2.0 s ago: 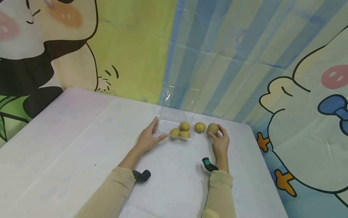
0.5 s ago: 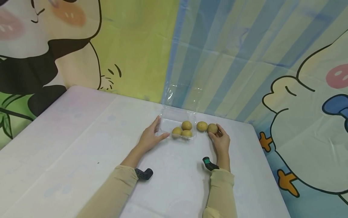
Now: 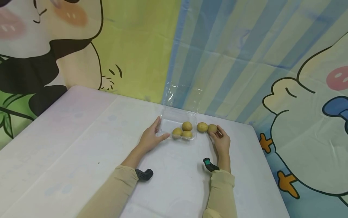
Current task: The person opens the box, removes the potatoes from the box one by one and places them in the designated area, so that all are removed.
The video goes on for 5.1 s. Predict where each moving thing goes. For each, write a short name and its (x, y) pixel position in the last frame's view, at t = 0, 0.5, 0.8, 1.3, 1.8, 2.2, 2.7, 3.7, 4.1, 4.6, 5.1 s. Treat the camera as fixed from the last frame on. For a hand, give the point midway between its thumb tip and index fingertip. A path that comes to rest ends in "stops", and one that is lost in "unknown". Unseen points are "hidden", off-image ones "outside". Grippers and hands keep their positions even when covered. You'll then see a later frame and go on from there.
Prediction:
right hand: (213, 129) (214, 129) (217, 127) (208, 120) (190, 121) (179, 127) (176, 129) (174, 131) (174, 131) stops

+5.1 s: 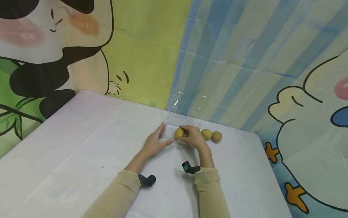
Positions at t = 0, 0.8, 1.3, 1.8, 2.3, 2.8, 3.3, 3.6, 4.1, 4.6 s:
small yellow potato: (179, 133) (180, 130) (188, 126) (199, 126) (211, 127) (221, 130) (227, 135) (228, 138) (226, 141) (225, 142)
right hand: (177, 134) (179, 129) (187, 127) (198, 126) (210, 128) (221, 130) (227, 136) (227, 138) (226, 141) (225, 142)

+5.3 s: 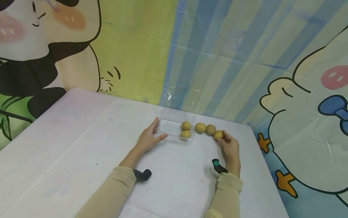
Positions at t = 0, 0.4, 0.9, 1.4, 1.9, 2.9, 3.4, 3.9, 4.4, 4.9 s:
small yellow potato: (186, 126) (186, 126) (186, 126) (185, 126) (174, 131) (170, 126) (165, 126) stops
right hand: (220, 135) (221, 128) (198, 121) (183, 124) (174, 123) (167, 125) stops

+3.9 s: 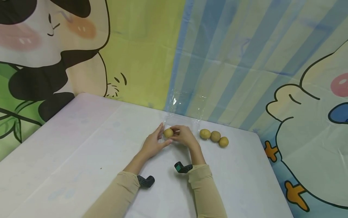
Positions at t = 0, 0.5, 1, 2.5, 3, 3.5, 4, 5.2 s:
small yellow potato: (169, 133) (168, 134) (170, 131) (204, 131) (210, 136) (208, 140) stops
right hand: (168, 134) (168, 134) (169, 132) (203, 132) (210, 137) (208, 141) (207, 143) (209, 141)

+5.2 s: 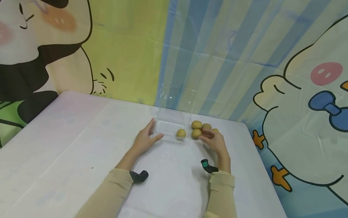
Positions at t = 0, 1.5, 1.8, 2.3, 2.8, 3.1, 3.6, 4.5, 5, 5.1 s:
small yellow potato: (181, 134) (177, 135) (174, 135) (175, 135) (175, 134) (168, 132) (168, 133) (171, 126) (193, 123) (197, 124)
right hand: (200, 134) (175, 132) (172, 126) (173, 129) (172, 131) (166, 126) (166, 133) (169, 126) (191, 123) (195, 124)

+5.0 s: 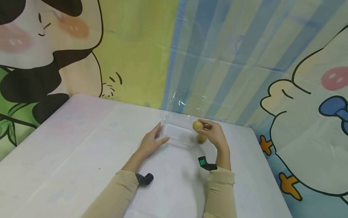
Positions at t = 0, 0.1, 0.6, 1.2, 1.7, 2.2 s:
small yellow potato: (198, 126) (202, 128) (211, 138) (211, 142) stops
right hand: (196, 126) (201, 127) (212, 137) (211, 141) stops

